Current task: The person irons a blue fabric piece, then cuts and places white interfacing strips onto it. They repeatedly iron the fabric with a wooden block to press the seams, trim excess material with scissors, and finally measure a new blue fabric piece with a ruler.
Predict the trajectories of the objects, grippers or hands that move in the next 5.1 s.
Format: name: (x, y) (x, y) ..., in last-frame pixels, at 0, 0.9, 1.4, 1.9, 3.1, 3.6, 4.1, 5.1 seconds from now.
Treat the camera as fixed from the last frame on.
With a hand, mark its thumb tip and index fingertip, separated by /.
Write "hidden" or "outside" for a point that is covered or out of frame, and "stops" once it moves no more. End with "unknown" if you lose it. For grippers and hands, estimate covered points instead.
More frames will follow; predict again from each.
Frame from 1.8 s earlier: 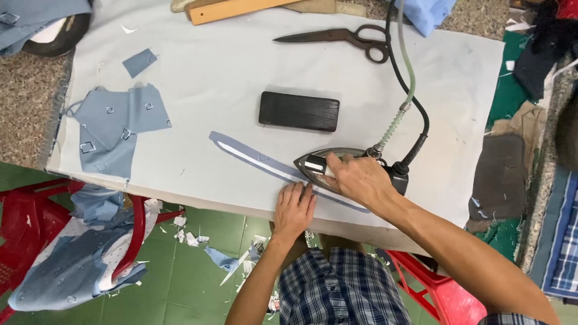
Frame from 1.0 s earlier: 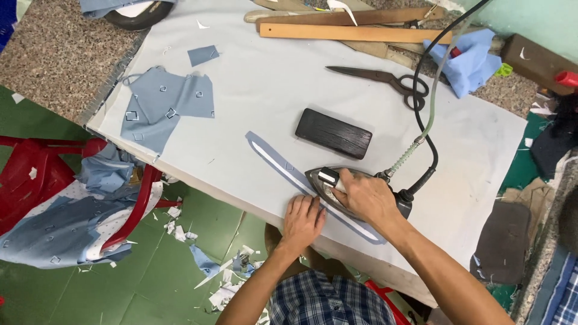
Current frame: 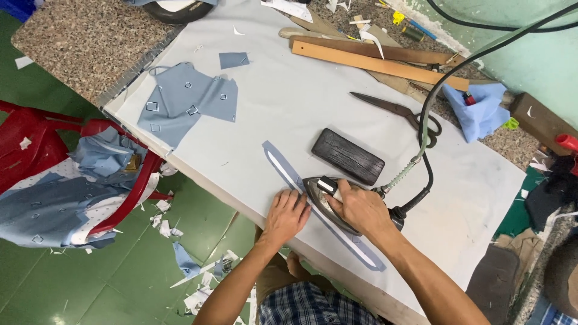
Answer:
steam iron: (343, 207) (364, 226) (427, 283) (472, 304) hidden hidden hidden (492, 291)
dark wooden block: (348, 156) (348, 156) (349, 156) (379, 235) (409, 208) stops
long blue fabric strip with white band: (313, 208) (319, 208) (319, 208) (319, 208) (293, 189) (186, 68) outside outside
large blue fabric piece: (185, 102) (185, 102) (185, 102) (185, 102) (185, 102) (185, 102) (193, 113) (309, 140)
left hand: (310, 207)/(307, 194) (299, 201)/(300, 193) (342, 169)/(364, 149) (369, 249)/(395, 237) (249, 166)/(256, 142) (178, 49)/(183, 57) (188, 28)/(189, 16) (264, 151)/(274, 146)
right hand: (331, 200)/(344, 192) (354, 234)/(366, 224) (460, 286)/(466, 290) (526, 310)/(522, 323) (289, 218)/(300, 219) (192, 20)/(202, 18) (237, 120)/(244, 121) (350, 183)/(345, 180)

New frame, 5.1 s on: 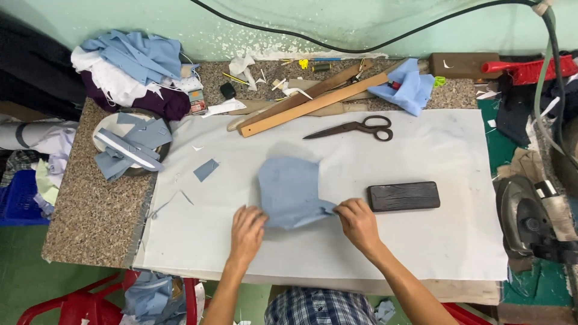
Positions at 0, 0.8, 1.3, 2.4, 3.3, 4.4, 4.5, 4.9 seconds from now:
large tailor's scissors: (355, 127) (355, 127) (355, 127) (355, 127) (352, 129) (403, 211) (410, 216) (399, 281)
large blue fabric piece: (293, 192) (295, 222) stops
white interfacing strip: hidden hidden hidden (326, 213) (315, 222) (324, 231) (326, 239) (322, 236)
small blue fabric scrap: (206, 170) (203, 168) (187, 167) stops
left hand: (262, 226)/(267, 218) (213, 176)/(207, 175) (233, 162)/(221, 149) (280, 187)/(289, 182) (266, 251)/(252, 241) (294, 234)/(295, 236) (296, 242)/(298, 242) (328, 263)/(327, 247)
right hand: (341, 210)/(336, 210) (336, 155)/(345, 141) (244, 80)/(251, 86) (394, 240)/(397, 229) (371, 132)/(361, 122) (411, 235)/(417, 223) (416, 248)/(424, 227) (394, 316)/(396, 308)

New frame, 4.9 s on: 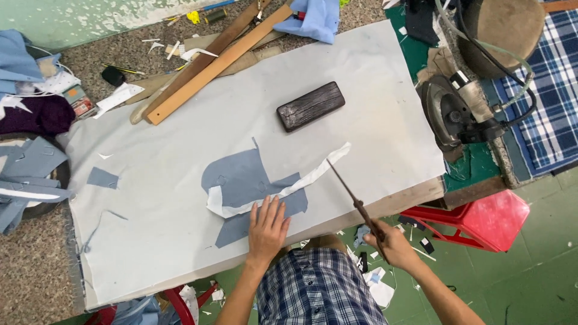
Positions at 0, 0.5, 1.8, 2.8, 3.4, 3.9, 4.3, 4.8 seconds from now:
large tailor's scissors: (359, 207) (352, 211) (379, 125) (375, 126) stops
white interfacing strip: (275, 195) (272, 197) (278, 192) (297, 199) (309, 200) (307, 186) (310, 183) (294, 183)
left hand: (291, 218)/(284, 203) (307, 207)/(295, 186) (323, 178)/(312, 172) (298, 195)/(295, 196) (302, 218)/(293, 218) (265, 196)/(260, 197) (289, 194)/(281, 179) (315, 198)/(294, 184)
right hand: (364, 239)/(365, 231) (364, 227)/(360, 246) (375, 155)/(388, 140) (310, 189)/(315, 180) (334, 166)/(338, 169) (355, 166)/(366, 161) (369, 154)/(366, 149) (341, 179)/(338, 166)

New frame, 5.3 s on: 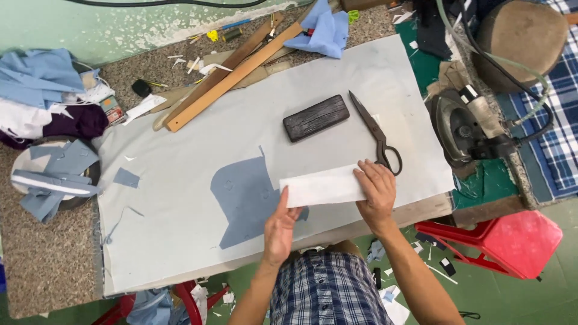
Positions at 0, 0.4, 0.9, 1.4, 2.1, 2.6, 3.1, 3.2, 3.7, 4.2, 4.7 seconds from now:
large blue fabric piece: (247, 199) (247, 199) (247, 199) (247, 199) (230, 208) (222, 212) stops
white interfacing strip: (323, 187) (303, 191) (304, 191) (303, 191) (293, 195) (310, 194) (328, 190) (327, 191) (331, 190) (329, 189) (325, 190)
left hand: (280, 221)/(295, 230) (265, 219)/(261, 202) (314, 222)/(308, 201) (260, 211)/(246, 199) (196, 225)/(189, 228) (311, 223)/(305, 199) (313, 215)/(307, 193) (313, 215)/(307, 193) (313, 215)/(307, 193) (310, 211)/(300, 189) (303, 213)/(294, 190)
right hand: (360, 181)/(356, 170) (390, 191)/(388, 175) (326, 198)/(328, 180) (327, 196)/(329, 179) (315, 205)/(318, 204) (335, 197)/(338, 188) (374, 186)/(379, 178) (351, 202)/(355, 186) (344, 197)/(351, 193) (341, 200)/(347, 183) (333, 208)/(333, 188)

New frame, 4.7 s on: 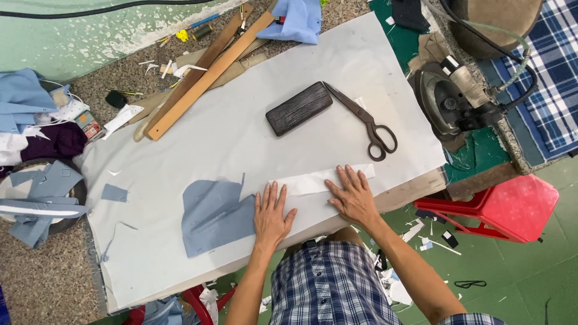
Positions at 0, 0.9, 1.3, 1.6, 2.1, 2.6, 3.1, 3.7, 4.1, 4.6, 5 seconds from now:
large tailor's scissors: (367, 119) (375, 132) (352, 211) (349, 217) (326, 248) (327, 220) (463, 234) (350, 181) (317, 226) (308, 216) (303, 208)
white interfacing strip: (316, 182) (321, 180) (314, 180) (312, 182) (310, 183) (293, 185) (300, 183) (287, 159) (250, 157) (260, 160) (249, 169)
left hand: (297, 208)/(285, 186) (315, 206)/(302, 184) (305, 208)/(296, 184) (297, 210)/(288, 185) (293, 211)/(286, 185) (295, 209)/(288, 186) (297, 194)/(292, 178) (279, 152)/(281, 147) (241, 160)/(235, 149) (253, 169)/(248, 158) (243, 174)/(241, 165)
right hand: (326, 200)/(325, 179) (378, 165)/(389, 141) (342, 241)/(359, 233) (337, 241)/(351, 238) (331, 278)/(324, 275) (330, 240)/(324, 250) (443, 231)/(430, 240) (353, 217)/(346, 203) (348, 255)/(320, 248) (340, 229)/(307, 237) (326, 217)/(305, 230)

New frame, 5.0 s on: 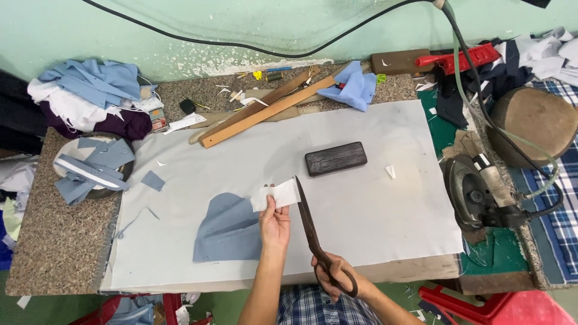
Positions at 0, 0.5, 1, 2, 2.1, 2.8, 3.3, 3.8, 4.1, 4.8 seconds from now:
large tailor's scissors: (315, 246) (296, 180) (271, 159) (271, 159) (271, 159) (270, 159) (273, 152) stops
large blue fabric piece: (227, 229) (227, 229) (227, 231) (308, 231) (304, 232) (298, 228) (288, 228) (300, 222) stops
white interfacing strip: (276, 195) (196, 249) (185, 283) (279, 224) (277, 236) (281, 232) (270, 223) (262, 216) (260, 213) (303, 245)
left hand: (270, 198)/(271, 190) (187, 247)/(189, 247) (176, 284)/(177, 283) (277, 233)/(277, 223) (278, 247)/(274, 232) (277, 242)/(276, 238) (265, 232)/(265, 224) (263, 224)/(263, 230) (260, 220)/(260, 225) (301, 242)/(304, 251)
right hand: (336, 260)/(311, 268) (295, 203)/(302, 185) (268, 252)/(268, 251) (299, 211)/(303, 203) (294, 219)/(295, 219) (279, 202)/(279, 185) (297, 204)/(300, 185) (305, 272)/(299, 245) (308, 281)/(305, 257) (309, 229)/(303, 231)

